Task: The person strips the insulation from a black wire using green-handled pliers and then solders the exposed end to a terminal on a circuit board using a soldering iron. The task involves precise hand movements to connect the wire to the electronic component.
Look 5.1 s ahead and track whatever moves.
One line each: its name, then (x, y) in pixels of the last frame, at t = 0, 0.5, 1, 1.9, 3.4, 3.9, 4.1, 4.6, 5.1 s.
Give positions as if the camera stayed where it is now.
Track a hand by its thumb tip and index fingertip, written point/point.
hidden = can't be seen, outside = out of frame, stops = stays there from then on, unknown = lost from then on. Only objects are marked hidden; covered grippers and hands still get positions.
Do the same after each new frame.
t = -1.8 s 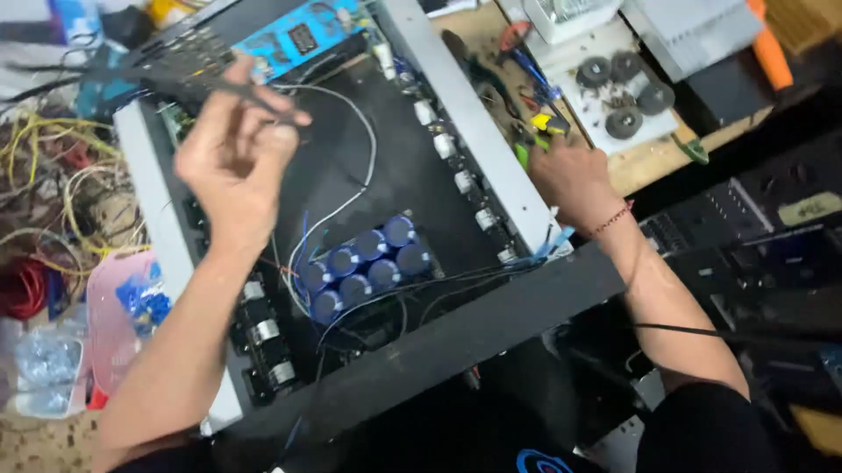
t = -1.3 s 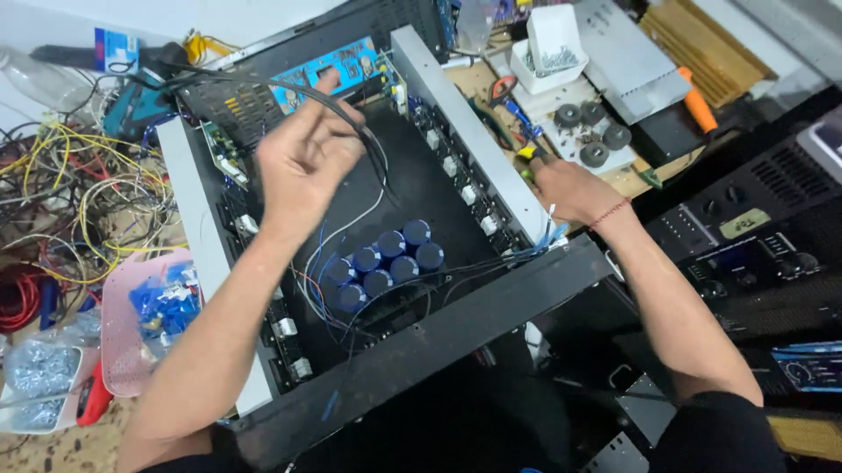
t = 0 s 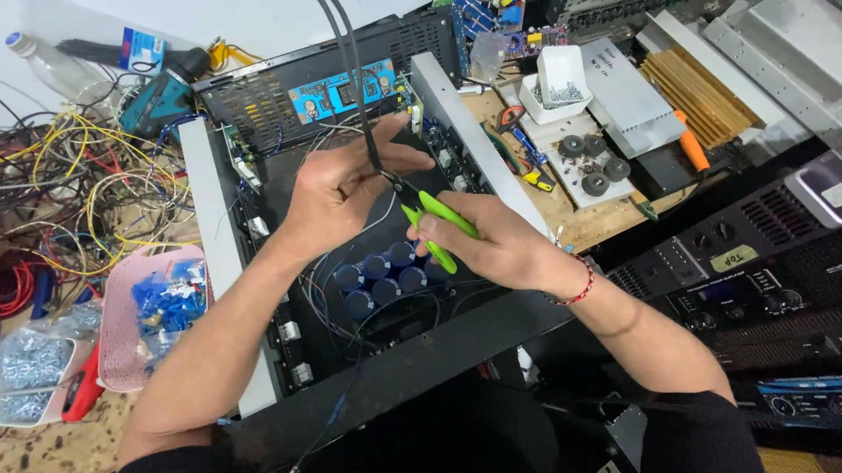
black wire: (364, 125) (395, 123) (397, 131) (390, 87) (469, 149) (495, 173) (504, 139) (407, 149) (400, 153)
green-handled pliers: (432, 218) (436, 209) (435, 207) (418, 117) (512, 101) (540, 87) (576, 93) (486, 141) (446, 200)
left hand: (392, 176)/(401, 119) (387, 174)/(409, 123) (389, 179)/(407, 128) (417, 192)/(409, 203) (322, 471)/(339, 462) (494, 187)/(494, 211) (487, 166)/(499, 184) (399, 120)/(407, 112) (373, 107)/(374, 110)
right hand: (423, 219)/(420, 245) (430, 209)/(440, 237) (423, 207)/(445, 225) (391, 133)/(392, 126) (467, 98)/(490, 128) (495, 88)/(507, 110) (550, 71)/(553, 95) (460, 166)/(484, 181) (436, 231)/(440, 233)

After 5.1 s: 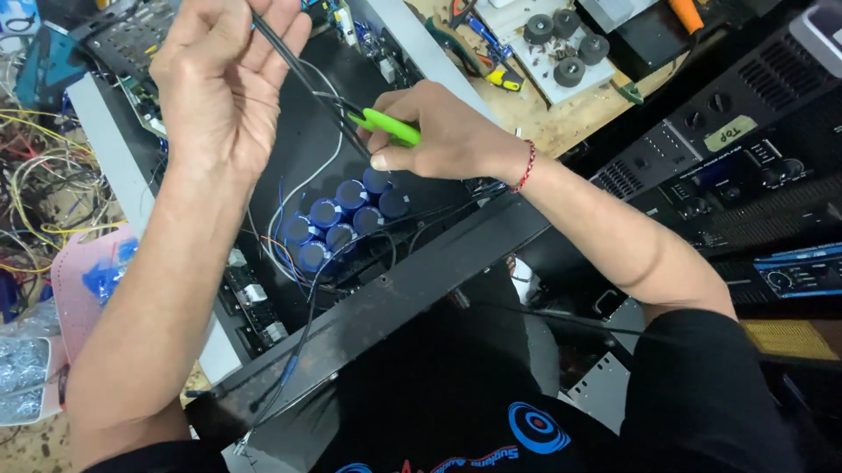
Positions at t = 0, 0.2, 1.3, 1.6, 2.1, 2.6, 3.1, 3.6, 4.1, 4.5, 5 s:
black wire: (300, 71) (300, 68) (398, 104) (394, 111) (385, 130) (398, 141) (390, 142) (390, 115) (382, 81) (350, 56) (341, 61)
green-handled pliers: (379, 122) (382, 128) (553, 96) (571, 103) (615, 140) (609, 139) (563, 114) (528, 97) (531, 84) (549, 68) (520, 80)
left hand: (243, 13)/(244, 18) (246, 8)/(249, 9) (408, 133)/(404, 134) (404, 134)/(402, 130) (391, 143)/(385, 139) (386, 174)/(385, 165) (399, 159)/(393, 157) (404, 146)/(403, 143) (391, 103)/(393, 85) (370, 83)/(360, 51) (361, 90)/(351, 75)
right hand: (372, 162)/(378, 164) (373, 165)/(394, 172) (508, 124)/(509, 114) (522, 116)/(524, 109) (586, 186)/(559, 138) (575, 176)/(558, 139) (515, 133)/(518, 134) (496, 111)/(502, 111) (508, 103)/(508, 109) (535, 83)/(523, 105) (508, 93)/(520, 100)

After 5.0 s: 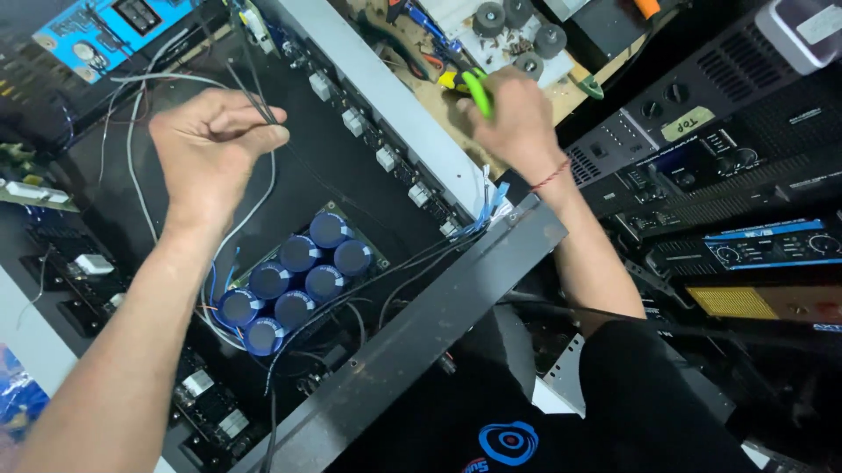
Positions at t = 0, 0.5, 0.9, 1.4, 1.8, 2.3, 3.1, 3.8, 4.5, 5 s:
black wire: (257, 95) (260, 95) (261, 96) (259, 101) (261, 102) (259, 97) (273, 77) (242, 75) (229, 43) (233, 33)
green-handled pliers: (474, 89) (429, 55) (421, 54) (429, 54) (427, 69) (423, 91) hidden hidden hidden hidden
left hand: (289, 127)/(273, 111) (295, 137)/(283, 123) (292, 132)/(282, 121) (292, 137)/(279, 123) (289, 144)/(282, 126) (280, 147)/(256, 159) (275, 147)/(268, 154) (273, 129)/(264, 148) (294, 136)/(271, 147) (289, 139)/(285, 145)
right hand: (462, 103)/(475, 108) (421, 66)/(447, 75) (409, 62)/(439, 79) (414, 50)/(437, 45) (279, 49)/(310, 19) (258, 71)/(273, 37) (264, 58)/(274, 42) (215, 43)/(226, 19) (236, 80)/(225, 50) (257, 66)/(256, 47)

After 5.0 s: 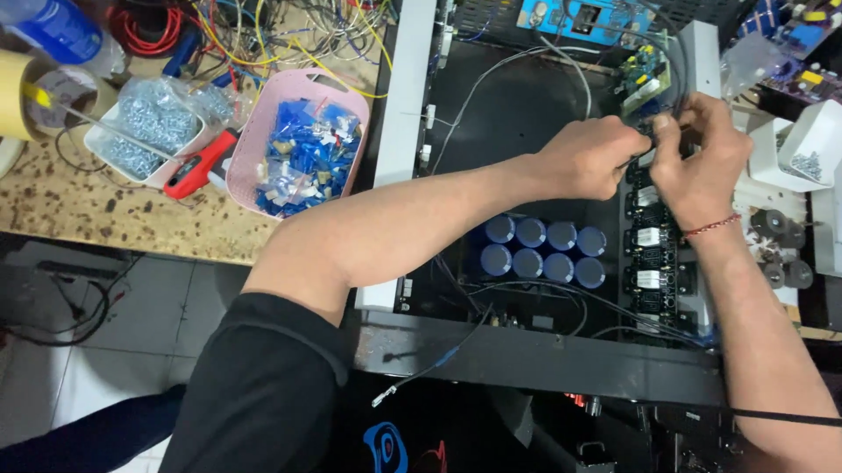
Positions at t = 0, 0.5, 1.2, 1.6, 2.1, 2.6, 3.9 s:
black wire: (680, 87) (681, 86) (679, 88) (678, 86) (678, 88) (676, 86) (657, 82)
left hand: (608, 162)/(612, 164) (614, 164)/(621, 167) (610, 166)/(619, 167) (612, 165)/(620, 167) (609, 165)/(616, 167) (606, 167)/(617, 167) (247, 244)/(208, 218)
right hand: (666, 114)/(680, 105) (664, 116)/(680, 108) (660, 116)/(678, 112) (660, 117)/(678, 111) (659, 118)/(676, 109) (658, 118)/(674, 112) (645, 118)/(660, 105)

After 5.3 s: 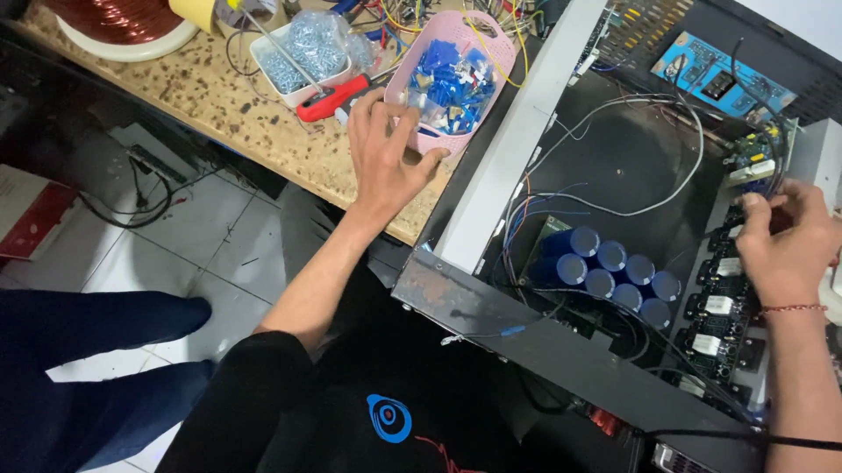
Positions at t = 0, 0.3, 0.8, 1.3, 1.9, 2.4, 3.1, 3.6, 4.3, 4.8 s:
black wire: (781, 158) (782, 154) (778, 161) (770, 155) (771, 161) (760, 158) (769, 158) (768, 160) (771, 148) (761, 166)
red-handled screwdriver: (333, 99) (333, 99) (334, 97) (352, 100) stops
left hand: (447, 150)/(421, 113) (441, 149)/(420, 104) (302, 134)/(298, 115) (332, 147)/(320, 114) (335, 150)/(323, 115) (335, 150)/(322, 114) (255, 87)/(252, 95) (196, 27)/(212, 15) outside (280, 118)/(273, 154)
right hand: (754, 195)/(778, 187) (752, 195)/(778, 185) (749, 197)/(772, 185) (747, 198)/(768, 188) (746, 198)/(760, 205) (749, 198)/(749, 215) (745, 199)/(761, 194) (742, 199)/(766, 185) (743, 193)/(764, 183) (739, 195)/(740, 210)

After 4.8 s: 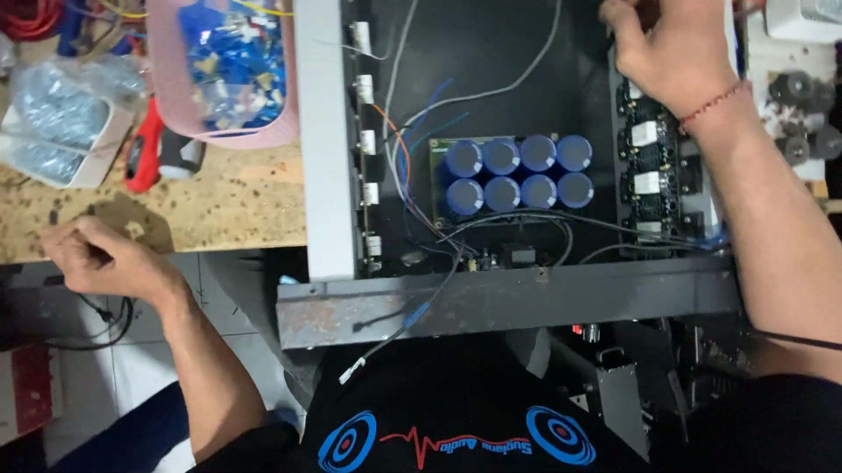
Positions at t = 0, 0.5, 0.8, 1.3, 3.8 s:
left hand: (77, 222)/(109, 255) (84, 217)/(114, 251) (82, 212)/(120, 246) (86, 210)/(116, 243) (91, 227)/(99, 228)
right hand: (611, 2)/(621, 19) (603, 3)/outside (608, 7)/outside (606, 10)/outside (619, 13)/outside

